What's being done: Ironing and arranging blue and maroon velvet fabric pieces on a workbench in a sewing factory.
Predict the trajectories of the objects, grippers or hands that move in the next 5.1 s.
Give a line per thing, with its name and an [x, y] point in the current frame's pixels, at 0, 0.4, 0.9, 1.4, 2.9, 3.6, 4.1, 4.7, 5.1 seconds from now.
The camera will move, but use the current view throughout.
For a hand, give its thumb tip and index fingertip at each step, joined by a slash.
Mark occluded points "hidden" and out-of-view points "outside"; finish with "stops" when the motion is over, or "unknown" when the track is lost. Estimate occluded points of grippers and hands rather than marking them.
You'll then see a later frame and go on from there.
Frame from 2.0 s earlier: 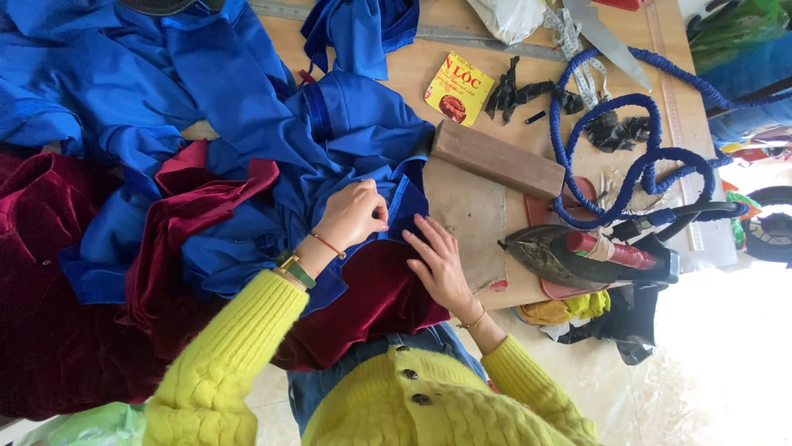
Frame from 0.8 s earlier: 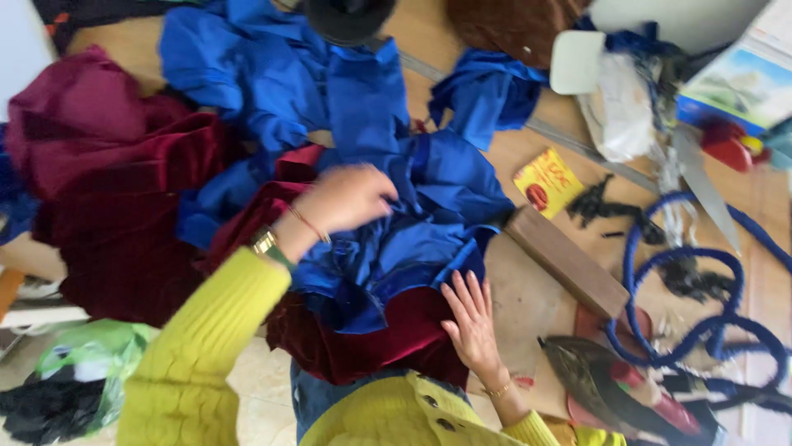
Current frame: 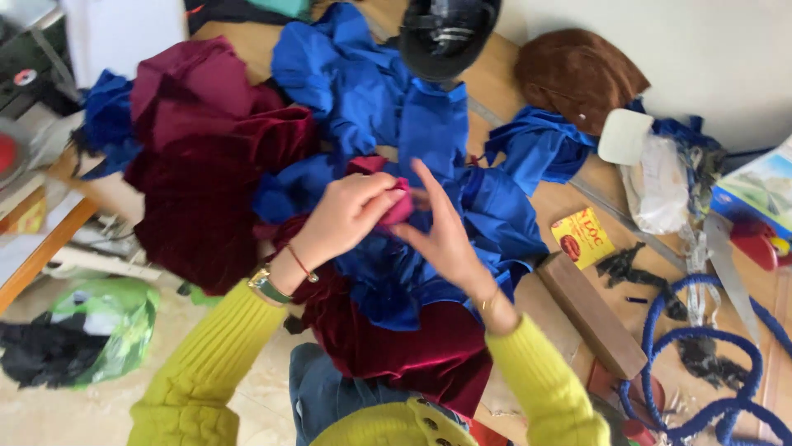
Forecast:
maroon velvet garment: [334, 285] [324, 270] [322, 263] [350, 260] [344, 246] [360, 269] [344, 273] [351, 275] [359, 274]
blue velvet garment: [439, 229] [439, 229] [439, 229] [439, 229] [447, 213] [431, 213] stops
left hand: [394, 193]/[396, 189] [336, 237]/[330, 212] [279, 228]/[282, 200] [484, 259]/[486, 255] [447, 238]/[437, 249] [461, 331]/[468, 341] [441, 341]/[438, 341] [448, 327]/[446, 325] [451, 293]/[453, 286]
right hand: [395, 226]/[414, 175] [531, 175]/[516, 142] [543, 269]/[531, 262] [529, 307]/[518, 299] [518, 320]/[517, 305] [509, 346]/[488, 303] [445, 387]/[457, 377] [483, 359]/[483, 352] [503, 301]/[510, 291]

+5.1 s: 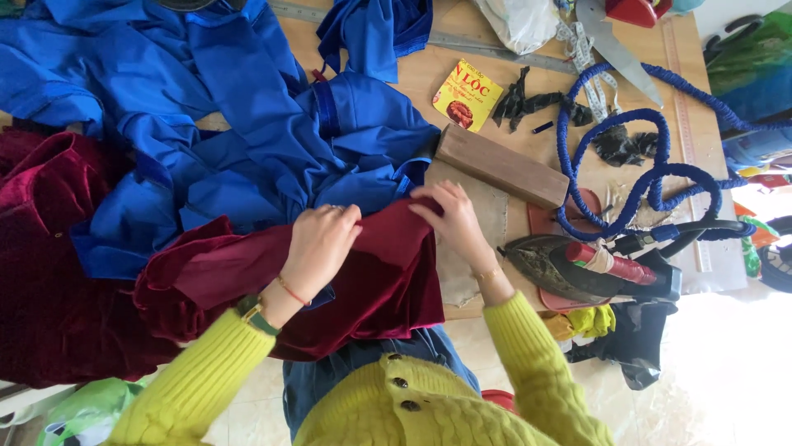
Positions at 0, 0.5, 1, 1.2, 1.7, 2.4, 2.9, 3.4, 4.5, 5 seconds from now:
maroon velvet garment: [260, 266] [268, 254] [271, 254] [262, 259] [249, 269] [281, 235] [274, 232] [275, 228] [268, 231] [270, 237]
steam iron with red handle: [584, 268] [584, 268] [584, 268] [571, 267] [518, 273] [385, 242] [387, 244] [429, 229] [437, 232] [485, 248]
left hand: [358, 231]/[356, 224] [395, 296]/[391, 239] [390, 289]/[389, 238] [381, 284]/[367, 234] [225, 264]/[174, 245] [253, 214]/[236, 206] [249, 220]/[204, 209] [245, 237]/[196, 223] [255, 246]/[203, 230] [378, 273]/[366, 250]
right hand: [410, 210]/[412, 196] [407, 270]/[398, 220] [485, 235]/[498, 198] [577, 260]/[593, 232] [537, 252]/[534, 223] [411, 238]/[423, 205] [400, 246]/[423, 216] [396, 256]/[426, 224] [409, 238]/[430, 215] [454, 246]/[477, 227]

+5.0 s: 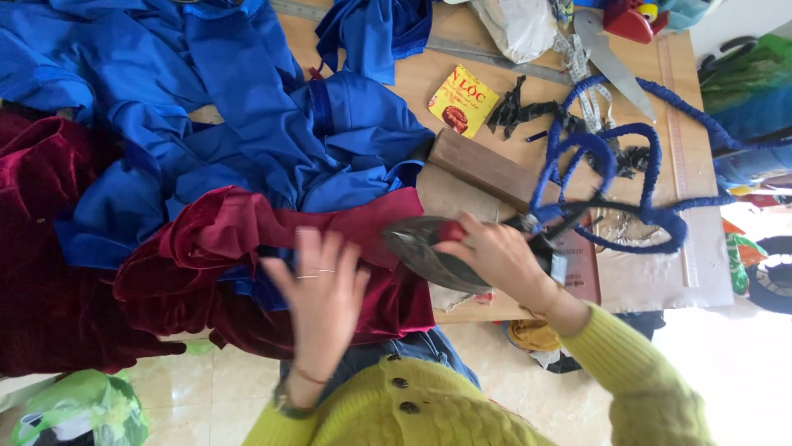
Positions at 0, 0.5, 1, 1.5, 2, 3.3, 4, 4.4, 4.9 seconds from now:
maroon velvet garment: [254, 233] [256, 234] [246, 237] [212, 244] [179, 282] [188, 277] stops
blue velvet garment: [297, 155] [297, 155] [297, 155] [297, 155] [297, 155] [297, 155] [321, 173] [268, 161] [264, 171]
steam iron with red handle: [460, 251] [566, 279] [575, 278] [522, 315] stops
wooden pressing block: [486, 168] [486, 168] [486, 168] [471, 166] [367, 231] [466, 174] [463, 192] stops
left hand: [361, 274]/[350, 251] [392, 275]/[389, 264] [374, 232]/[370, 240] [161, 166]/[144, 153] [272, 232]/[255, 219] [312, 309]/[307, 268] [277, 224]/[246, 195] [313, 224]/[313, 211] [235, 216]/[245, 218]
right hand: [438, 251]/[462, 233] [558, 259]/[567, 256] [545, 227]/[557, 203] [464, 189]/[466, 139] [363, 258]/[356, 202] [447, 164]/[475, 128] [391, 206]/[380, 200] [286, 191]/[275, 195] [272, 169]/[252, 146]

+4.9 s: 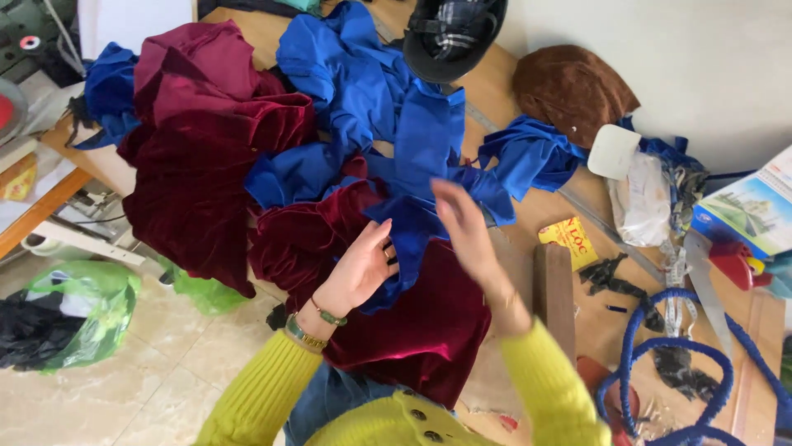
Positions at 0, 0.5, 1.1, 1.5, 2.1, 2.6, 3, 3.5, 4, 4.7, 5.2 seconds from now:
blue velvet garment: [415, 204] [423, 200] [403, 209] [412, 212] [428, 194] [458, 83] [456, 179] [472, 180] [449, 217] [436, 222] [445, 236]
left hand: [389, 222]/[391, 228] [385, 195]/[409, 188] [334, 277]/[325, 260] [351, 261]/[355, 229] [333, 162]/[335, 149] outside [406, 171]/[406, 132] [397, 188]/[412, 176] [388, 293]/[400, 287] [442, 328]/[458, 284] [443, 318]/[458, 278]
right hand: [437, 207]/[432, 185] [400, 306]/[427, 267] [425, 261]/[408, 243] [436, 263]/[447, 260] [529, 203]/[530, 197] [644, 48]/[680, 43] [504, 215]/[513, 200] [542, 235]/[543, 219] [514, 303]/[507, 295] [485, 258]/[497, 257] [513, 294]/[535, 274]

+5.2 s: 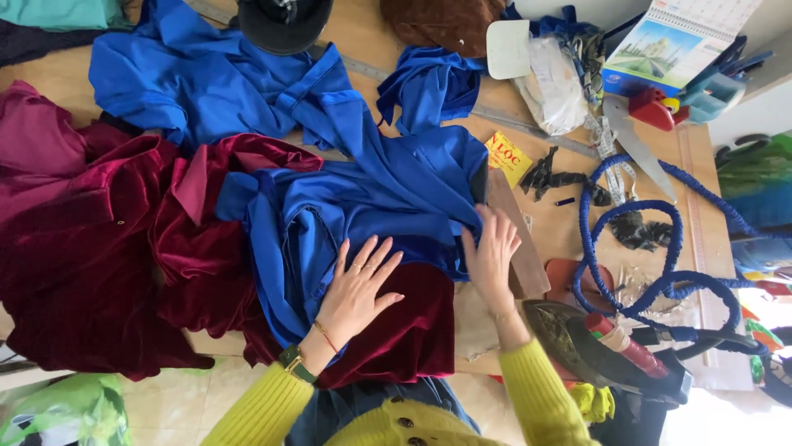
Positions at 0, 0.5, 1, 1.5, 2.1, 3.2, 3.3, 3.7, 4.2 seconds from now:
left hand: [403, 298]/[401, 253] [315, 279]/[308, 245] [326, 352]/[323, 340] [315, 298]/[314, 291] [267, 282]/[265, 288] [368, 319]/[337, 288] [372, 318]/[337, 288] [374, 306]/[349, 277] [392, 300]/[376, 260]
right hand: [461, 240]/[474, 213] [374, 314]/[364, 265] [357, 316]/[344, 274] [347, 305]/[336, 288] [345, 307]/[336, 297] [365, 238]/[358, 218] [384, 268]/[376, 236] [387, 287]/[386, 247] [405, 275]/[403, 235]

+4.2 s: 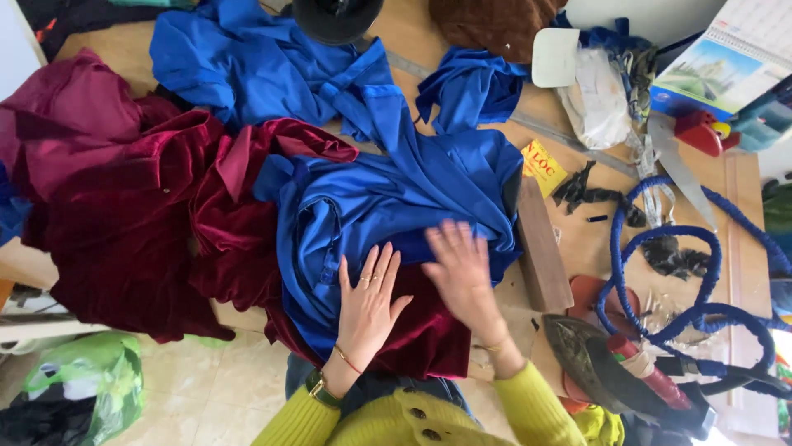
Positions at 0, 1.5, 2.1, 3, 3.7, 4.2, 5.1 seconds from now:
maroon velvet garment: [241, 242] [266, 194] [359, 165] [368, 155] [299, 162] [267, 182] [270, 193]
left hand: [411, 293]/[399, 252] [279, 122]/[270, 121] [399, 169]/[402, 165] [348, 131]/[348, 130] [231, 137]/[229, 133] [358, 194]/[354, 180] [362, 245]/[358, 233]
right hand: [425, 270]/[429, 230] [396, 270]/[398, 228] [420, 180]/[426, 165] [506, 185]/[518, 176] [485, 206]/[475, 197] [452, 208]/[464, 211] [450, 253]/[445, 232]

